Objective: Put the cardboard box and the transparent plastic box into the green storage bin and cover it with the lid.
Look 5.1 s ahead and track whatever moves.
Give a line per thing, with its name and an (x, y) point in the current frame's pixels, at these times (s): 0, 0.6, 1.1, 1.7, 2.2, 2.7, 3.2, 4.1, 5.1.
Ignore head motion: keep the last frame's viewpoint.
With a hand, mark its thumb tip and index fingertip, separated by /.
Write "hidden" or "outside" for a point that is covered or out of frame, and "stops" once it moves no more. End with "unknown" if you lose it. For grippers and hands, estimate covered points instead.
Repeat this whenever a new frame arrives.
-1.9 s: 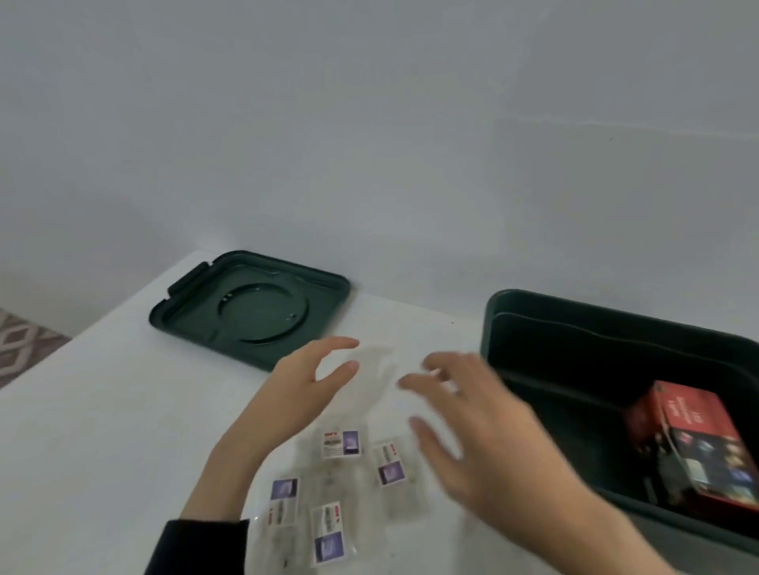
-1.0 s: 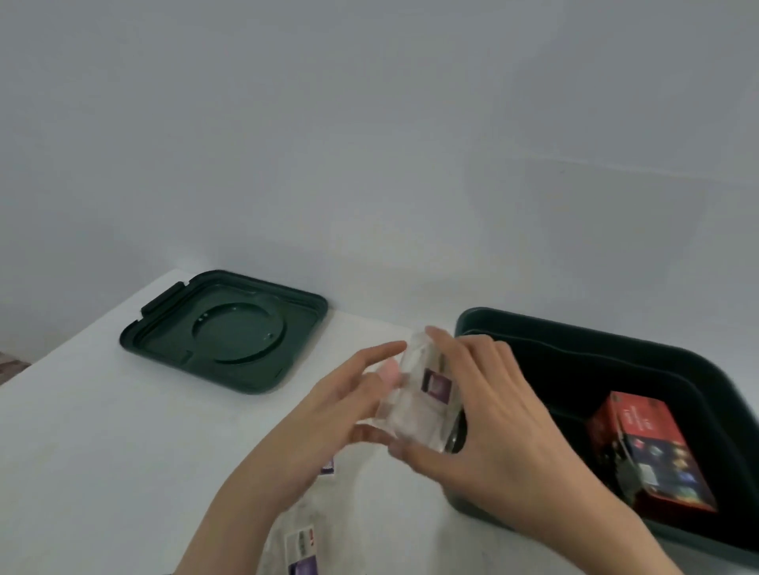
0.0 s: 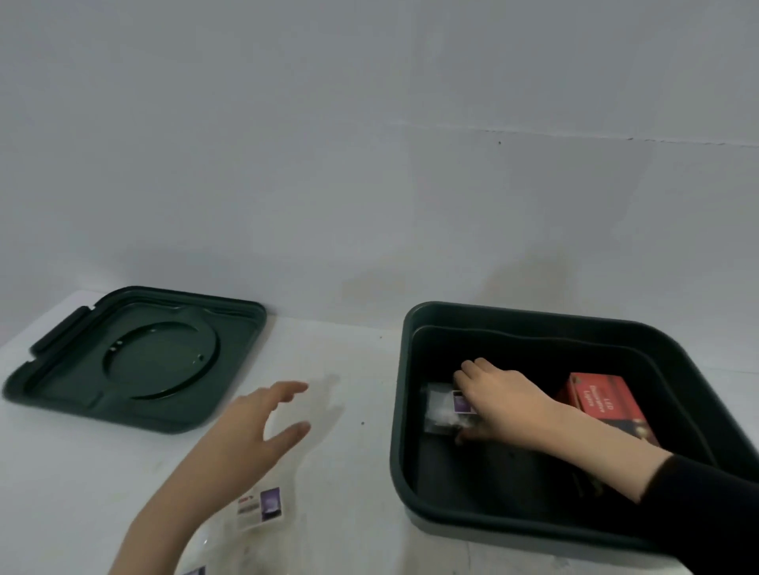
clear plastic box with purple label: (452, 408) (452, 400) (467, 415) stops
clear plastic box with purple label: (249, 510) (252, 513) (316, 396) (485, 347) (478, 367) (498, 367) (481, 366) (479, 365) (530, 404)
left hand: (313, 419)/(315, 380) (290, 540)/(283, 456) (346, 394)/(335, 349) (498, 329)/(460, 307) (499, 338)/(448, 309) (497, 353)/(466, 308) (488, 351)/(449, 307) (487, 340)/(455, 314) (548, 439)/(533, 347)
right hand: (452, 433)/(452, 380) (438, 423)/(430, 352) (423, 391)/(415, 342) (533, 348)/(521, 338) (506, 383)/(511, 341) (529, 375)/(529, 348) (513, 377)/(511, 356) (523, 382)/(518, 326) (519, 434)/(503, 335)

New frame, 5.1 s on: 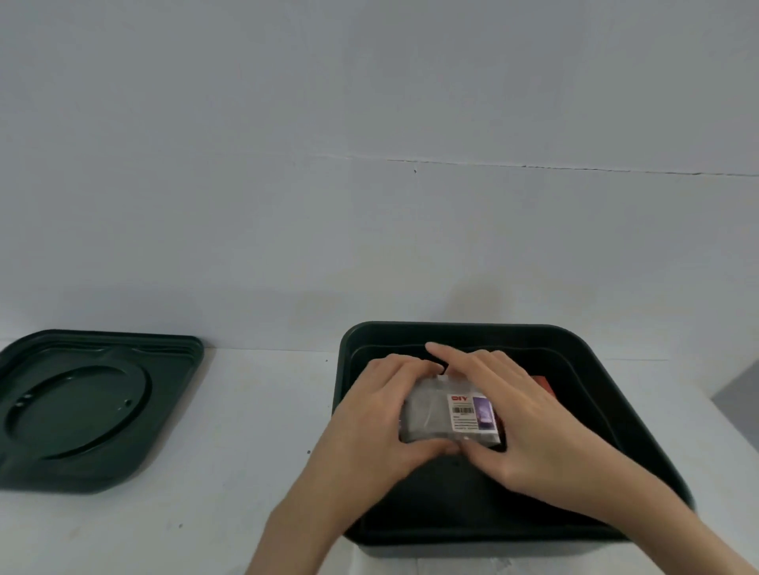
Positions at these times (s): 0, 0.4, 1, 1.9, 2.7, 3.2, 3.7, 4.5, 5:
clear plastic box with purple label: (449, 414) (452, 395) (448, 415) hidden (472, 420) stops
clear plastic box with purple label: hidden hidden hidden outside (424, 390) (427, 401) stops
left hand: (470, 445)/(453, 358) (412, 393)/(411, 332) (397, 381)/(409, 335) outside/(216, 516) (473, 441)/(427, 321) (472, 459)/(429, 338) (472, 467)/(436, 348) (470, 474)/(430, 346) (475, 470)/(426, 342)
right hand: (446, 444)/(421, 350) (460, 412)/(427, 360) (457, 432)/(432, 381) (361, 447)/(361, 422) (456, 387)/(457, 335) (468, 419)/(458, 372) (462, 404)/(436, 370) (467, 404)/(448, 376) (471, 397)/(453, 370)

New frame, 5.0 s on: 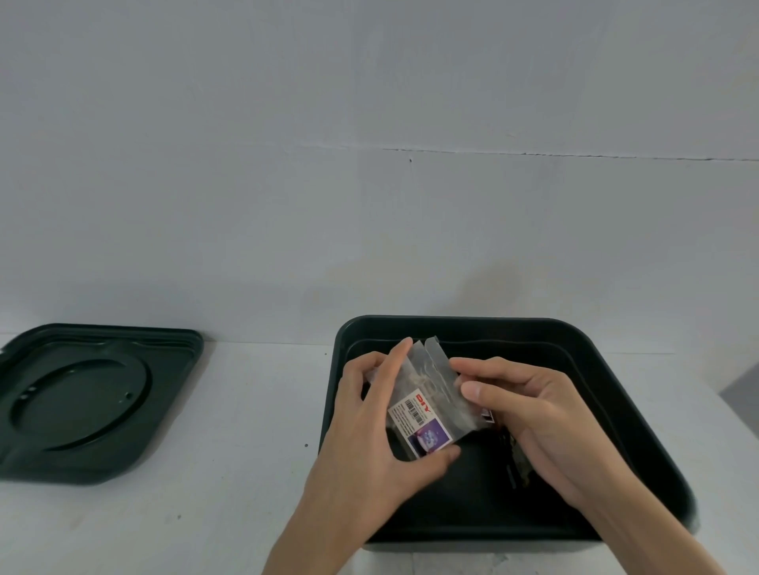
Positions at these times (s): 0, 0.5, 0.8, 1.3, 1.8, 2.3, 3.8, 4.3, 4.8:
clear plastic box with purple label: (423, 400) (427, 398) (423, 401) (401, 400) (430, 414) (408, 428) (381, 465) (386, 461) (385, 461)
left hand: (467, 468)/(418, 337) (467, 463)/(416, 338) (465, 466)/(417, 343) (449, 445)/(397, 337) (435, 458)/(434, 356) (410, 468)/(403, 373) outside/(181, 493) outside outside/(160, 533)
right hand: (463, 394)/(446, 365) (463, 387)/(450, 364) (466, 398)/(441, 376) (425, 439)/(423, 344) (421, 451)/(415, 322) (425, 462)/(392, 375) (382, 477)/(365, 432) (386, 464)/(370, 434) (386, 466)/(369, 432)

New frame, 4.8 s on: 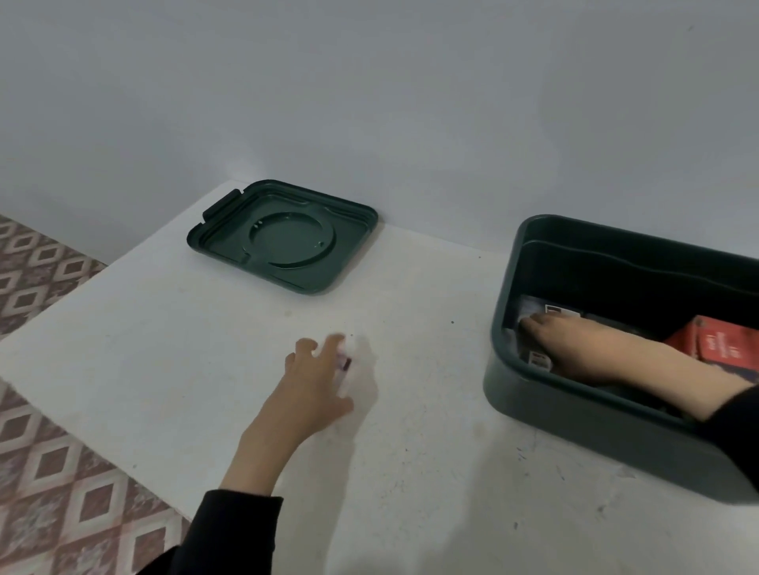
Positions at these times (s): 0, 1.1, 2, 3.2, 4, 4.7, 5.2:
clear plastic box with purple label: (533, 351) (554, 362) (554, 362) (554, 362) hidden hidden hidden
clear plastic box with purple label: (342, 365) (659, 380) (624, 391) (624, 391) hidden hidden hidden
green storage bin lid: (285, 235) (285, 235) (285, 235) (427, 127) (710, 309) (672, 330) (634, 333)
left hand: (354, 397)/(347, 333) (638, 388)/(654, 347) (669, 374)/(660, 317) outside (530, 216)/(552, 256) (526, 270)/(526, 280) (510, 265)/(488, 269)
right hand: (527, 359)/(515, 328) (725, 280)/(706, 261) (699, 286)/(687, 264) (715, 259)/(712, 238) outside outside outside

